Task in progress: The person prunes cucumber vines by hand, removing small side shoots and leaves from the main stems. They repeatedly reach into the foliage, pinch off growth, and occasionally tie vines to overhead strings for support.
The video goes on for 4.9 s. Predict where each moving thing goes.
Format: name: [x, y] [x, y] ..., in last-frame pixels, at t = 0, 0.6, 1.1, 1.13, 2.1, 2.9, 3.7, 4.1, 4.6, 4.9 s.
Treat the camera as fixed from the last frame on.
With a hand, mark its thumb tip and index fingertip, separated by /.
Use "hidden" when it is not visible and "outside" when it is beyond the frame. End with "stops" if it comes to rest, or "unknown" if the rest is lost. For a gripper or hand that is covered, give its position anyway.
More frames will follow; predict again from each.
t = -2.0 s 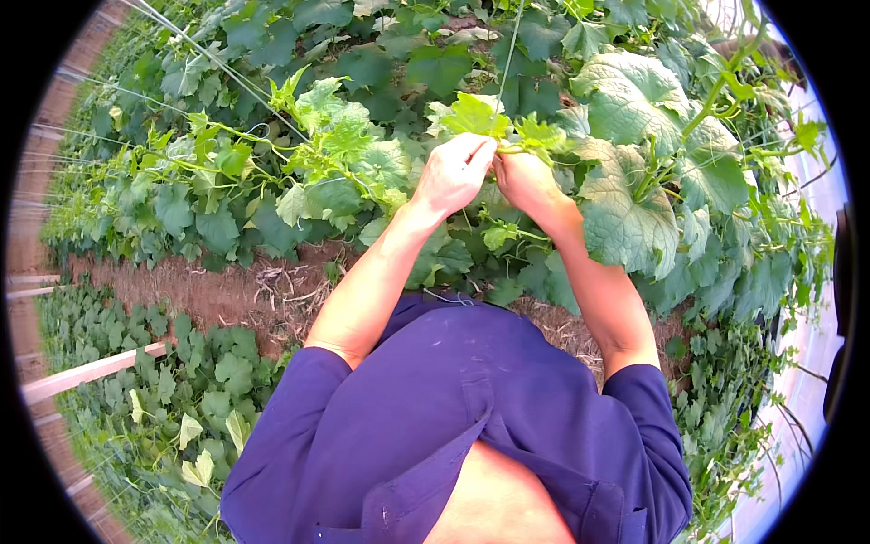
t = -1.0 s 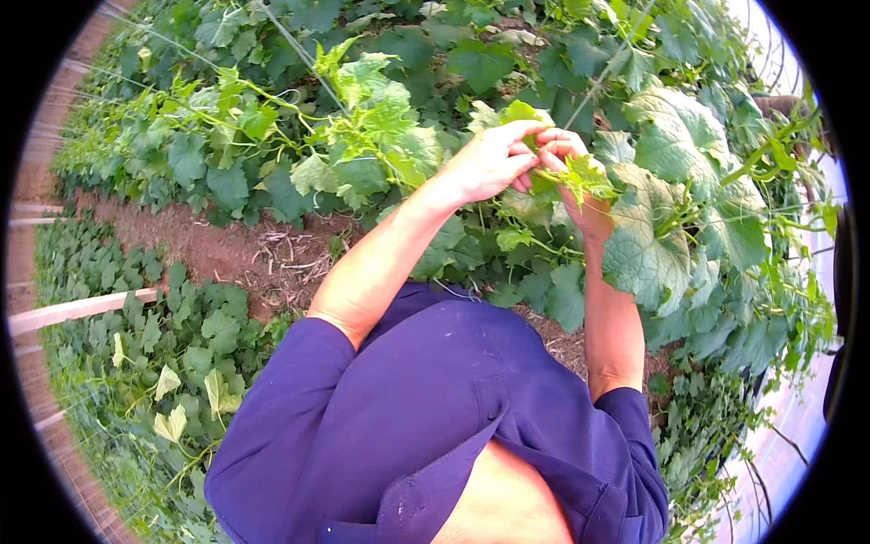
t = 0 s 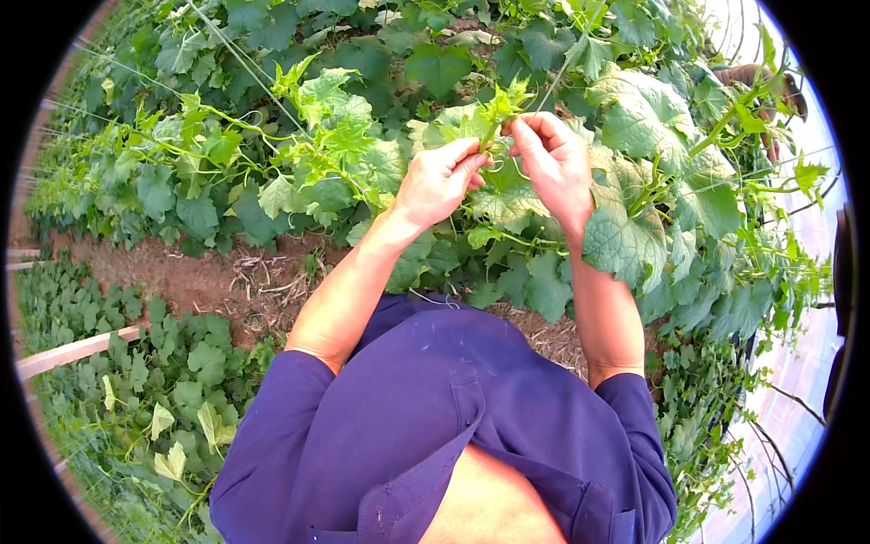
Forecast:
cucumber vine with small leafy tip: [492, 125] [504, 157] [496, 141] [494, 138] [495, 164] [391, 228] stops
cucumber vine with large mottled leaves: [710, 139] [710, 139] [710, 139] [710, 139] [710, 139] [710, 139] [632, 230] [630, 248] [624, 236] [644, 205]
thin green support string: [564, 68] [512, 65] [492, 74] [492, 74] hidden hidden hidden hidden hidden hidden
small leafy side shoot: [487, 237] [487, 237] [487, 237] [487, 237] [487, 237] [487, 237] [473, 276] [520, 301] [499, 321] [449, 293]
left hand: [483, 160]/[486, 148] [483, 149]/[486, 137] [465, 143]/[466, 119] [461, 147]/[461, 121] [453, 182]/[455, 183] [450, 207]/[439, 181] [538, 257]/[529, 266] [542, 269]/[544, 273] [530, 271]/[530, 271] [503, 276]/[503, 272]
right hand: [514, 125]/[508, 127] [536, 126]/[537, 110] [466, 173]/[468, 164] [468, 173]/[470, 165] [480, 179]/[480, 174] [544, 234]/[545, 227] [563, 244]/[570, 241] [575, 247]/[574, 250] [565, 253]/[565, 255] [559, 247]/[559, 248]

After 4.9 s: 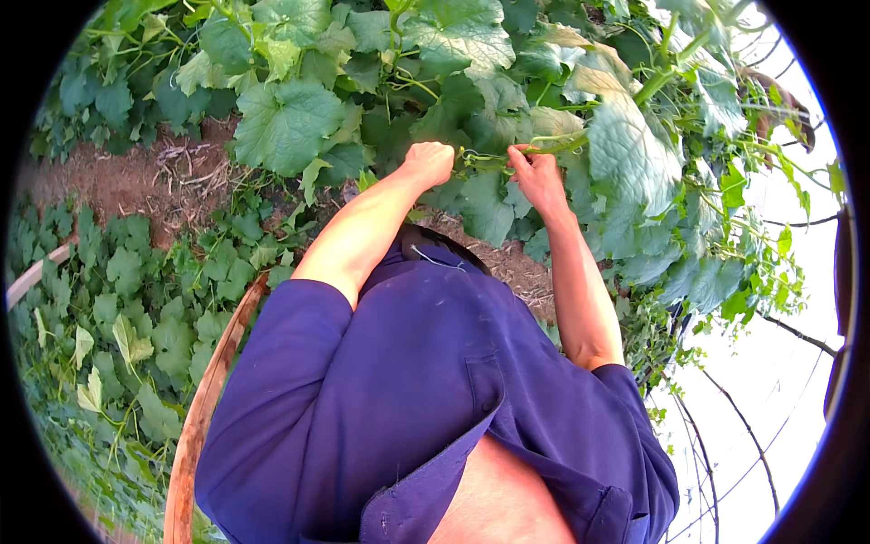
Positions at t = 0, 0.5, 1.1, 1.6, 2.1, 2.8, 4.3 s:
cucumber vine with large mottled leaves: [652, 88] [615, 76] [643, 59] [647, 7] [678, 13] [739, 31] hidden
left hand: [436, 171]/[437, 167] [549, 109]/[545, 92] [507, 58]/[525, 45] [576, 34]/[582, 10] [637, 17]/outside [657, 35]/[632, 9] outside
right hand: [509, 148]/[509, 151] [523, 122]/[527, 110] [515, 145]/[504, 118] [503, 142]/[504, 116] [509, 139]/[505, 131] [474, 223]/[471, 212] [613, 136]/[617, 135]

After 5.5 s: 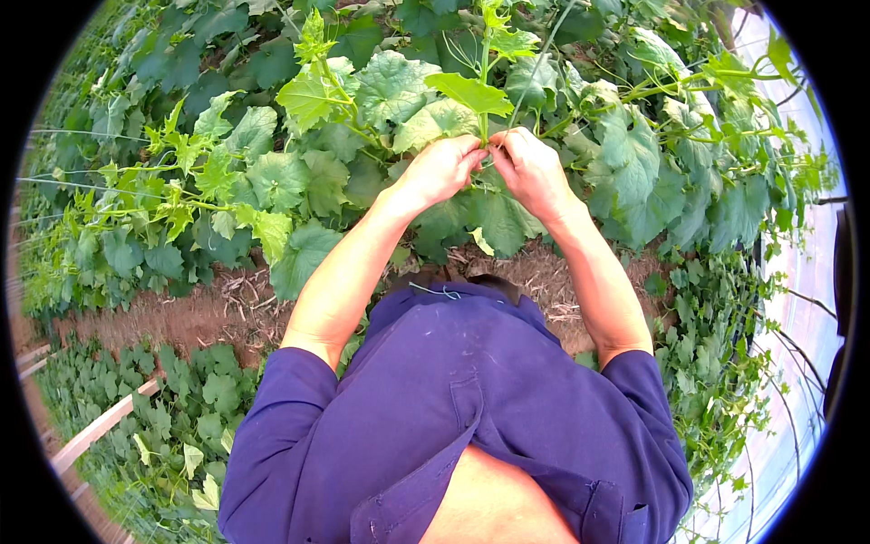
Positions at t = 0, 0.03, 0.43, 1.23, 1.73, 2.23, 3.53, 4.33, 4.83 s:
cucumber vine with large mottled leaves: [485, 102] [486, 103] [498, 110] [512, 113] [500, 112] [516, 111] [528, 156] [525, 162] [531, 180]
thin green support string: [541, 57] [542, 58] [537, 47] [491, 50] [507, 36] [578, 40] [559, 30] outside [611, 17]
left hand: [482, 155]/[480, 160] [480, 156]/[479, 161] [484, 168]/[479, 170] [487, 134]/[498, 121] [472, 128]/[464, 115] [498, 150]/[506, 139] [495, 155]/[498, 153] [496, 161]/[497, 167] [501, 166]/[497, 177]
right hand: [495, 151]/[497, 140] [495, 153]/[496, 141] [508, 155]/[502, 150] [503, 144]/[496, 137] [496, 147]/[491, 139] [504, 141]/[502, 130] [511, 178]/[508, 169] [505, 123]/[504, 111] [516, 161]/[502, 153]

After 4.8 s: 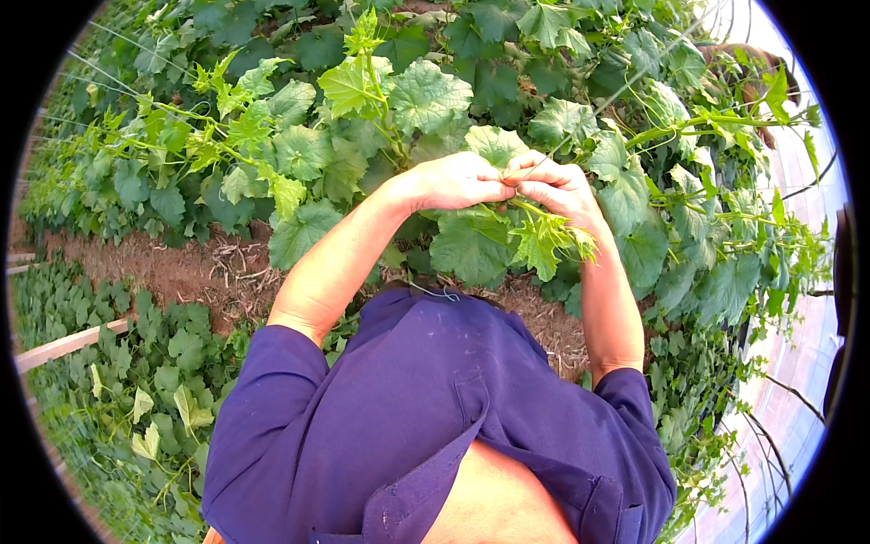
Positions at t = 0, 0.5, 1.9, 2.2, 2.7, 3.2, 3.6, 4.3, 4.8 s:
cucumber vine with large mottled leaves: [533, 211] [531, 222] [532, 160] [528, 123] [540, 173] [497, 144] [462, 126] [538, 137] [546, 138]
thin green support string: [639, 75] [660, 96] [594, 25] [616, 64] [615, 50] [536, 76] stops
left hand: [508, 192]/[502, 203] [512, 205]/[492, 210] [499, 182]/[492, 179] [502, 160]/[501, 159] [498, 182]/[500, 174] [472, 177]/[494, 162] [438, 141]/[447, 128] [479, 182]/[495, 165] [479, 188]/[481, 177]
right hand: [523, 190]/[511, 179] [530, 192]/[519, 188] [566, 73]/[563, 70] [513, 168]/[513, 152] [548, 133]/[538, 135] [495, 190]/[500, 167] [459, 184]/[457, 170] [513, 177]/[509, 169] [515, 183]/[512, 176]

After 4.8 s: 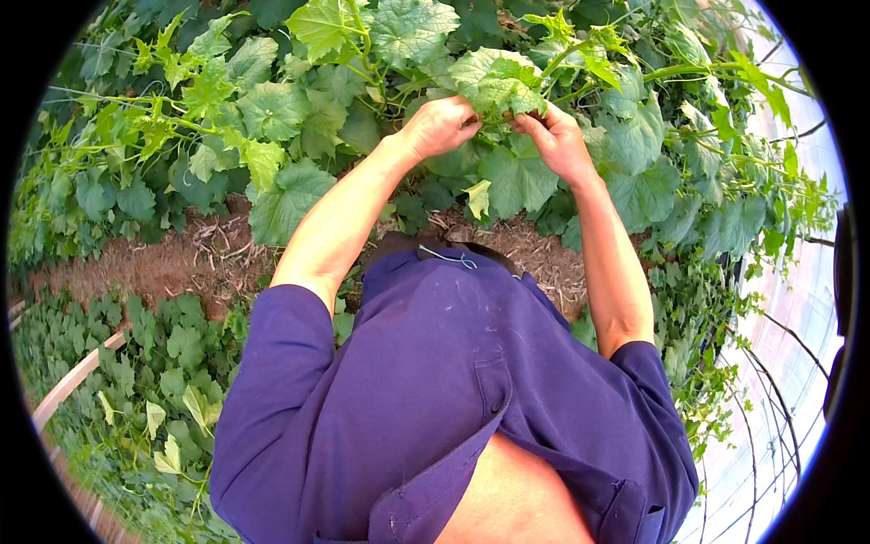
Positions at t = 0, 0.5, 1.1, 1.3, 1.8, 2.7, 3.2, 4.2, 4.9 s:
cucumber vine with large mottled leaves: [551, 68] [546, 72] [525, 58] [538, 71] [423, 100] [578, 59] stops
cucumber vine with broad dark leaf: [677, 71] [677, 71] [677, 71] [677, 71] [677, 71] [654, 65] [681, 70] [689, 77] [675, 73]
left hand: [476, 125]/[477, 113] [480, 129]/[477, 120] [452, 124]/[449, 109] [477, 120]/[485, 100] [443, 164]/[433, 148] [573, 90]/[568, 78] [593, 66]/[599, 58] [586, 73]/[590, 76] [625, 61]/[605, 56]
right hand: [518, 117]/[513, 109] [520, 120]/[514, 114] [503, 112]/[495, 97] [502, 116]/[499, 114] [468, 161]/[459, 154] [614, 139]/[612, 130] [609, 118]/[607, 95] [642, 123]/[637, 118] [589, 151]/[582, 154]

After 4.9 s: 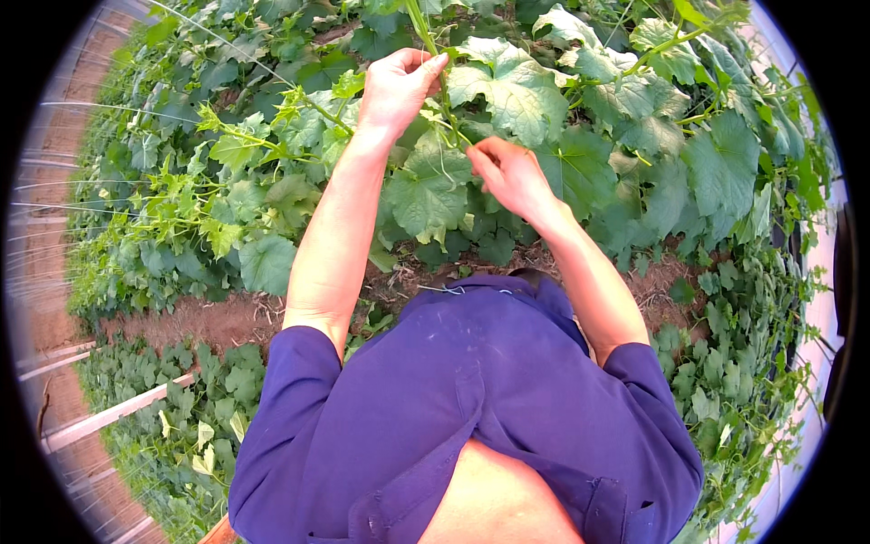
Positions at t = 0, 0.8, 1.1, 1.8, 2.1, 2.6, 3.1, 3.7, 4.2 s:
cucumber vine with broad dark leaf: [428, 41] [397, 63] [405, 75] [418, 77] [431, 67] [413, 62] [420, 67] [426, 81] [403, 78]
thin green support string: hidden hidden [447, 27] [462, 14] outside outside outside outside outside
left hand: [443, 57]/[437, 63] [446, 124]/[453, 119] [444, 125]/[453, 123] [459, 143]/[455, 145] [447, 144]/[443, 133] [416, 97]/[422, 76] [438, 138]/[432, 134] [443, 115]/[451, 92] [444, 116]/[457, 109]
right hand: [470, 160]/[477, 165] [451, 107]/[433, 83] [451, 112]/[439, 93] [452, 95]/[455, 74] [446, 91]/[446, 83] [437, 97]/[436, 89] [445, 111]/[445, 100] [451, 145]/[453, 135] [452, 80]/[453, 61]

